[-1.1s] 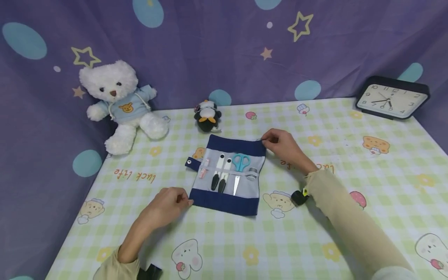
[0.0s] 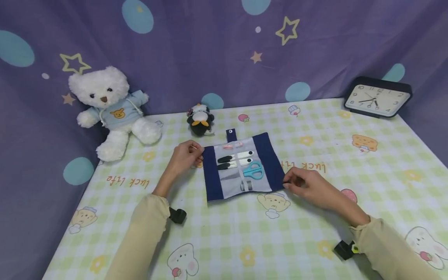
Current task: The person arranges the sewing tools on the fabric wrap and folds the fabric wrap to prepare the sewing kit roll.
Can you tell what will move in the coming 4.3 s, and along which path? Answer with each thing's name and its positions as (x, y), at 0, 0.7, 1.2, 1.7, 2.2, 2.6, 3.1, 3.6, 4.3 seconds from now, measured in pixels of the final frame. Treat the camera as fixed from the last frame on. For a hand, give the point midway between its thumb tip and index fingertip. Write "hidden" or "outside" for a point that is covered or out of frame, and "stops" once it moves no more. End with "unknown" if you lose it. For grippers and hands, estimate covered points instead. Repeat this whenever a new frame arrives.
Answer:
left hand: (198, 149) (201, 144) (216, 185) (210, 196) (207, 189) (206, 181) (205, 173) (207, 169) (215, 179)
right hand: (280, 185) (277, 192) (272, 193) (270, 190) (271, 186) (270, 176) (268, 166) (267, 165) (262, 173)

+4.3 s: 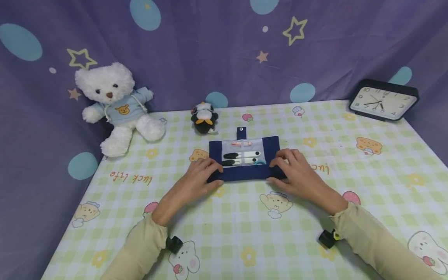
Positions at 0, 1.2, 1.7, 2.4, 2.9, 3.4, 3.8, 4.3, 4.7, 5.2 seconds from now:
left hand: (218, 178) (212, 166) (209, 157) stops
right hand: (265, 173) (265, 164) (264, 152) (266, 147) (267, 149) (270, 153) (270, 153) (271, 150) (254, 139) (241, 133)

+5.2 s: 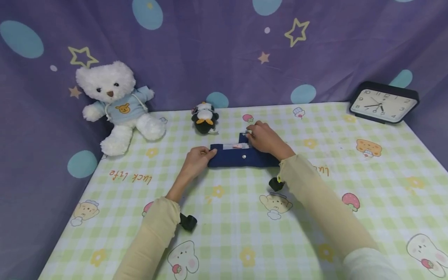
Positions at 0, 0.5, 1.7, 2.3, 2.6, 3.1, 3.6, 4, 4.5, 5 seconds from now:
right hand: (241, 133) (238, 134) (236, 139) (238, 157) (239, 159) (240, 163) (240, 163) (239, 162) (238, 159) (236, 155)

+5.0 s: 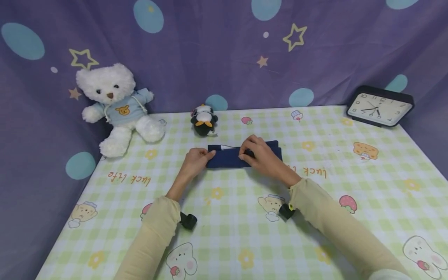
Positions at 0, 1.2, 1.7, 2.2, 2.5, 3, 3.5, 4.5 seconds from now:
right hand: (235, 157) (237, 155) (274, 144) (274, 152) (276, 153) stops

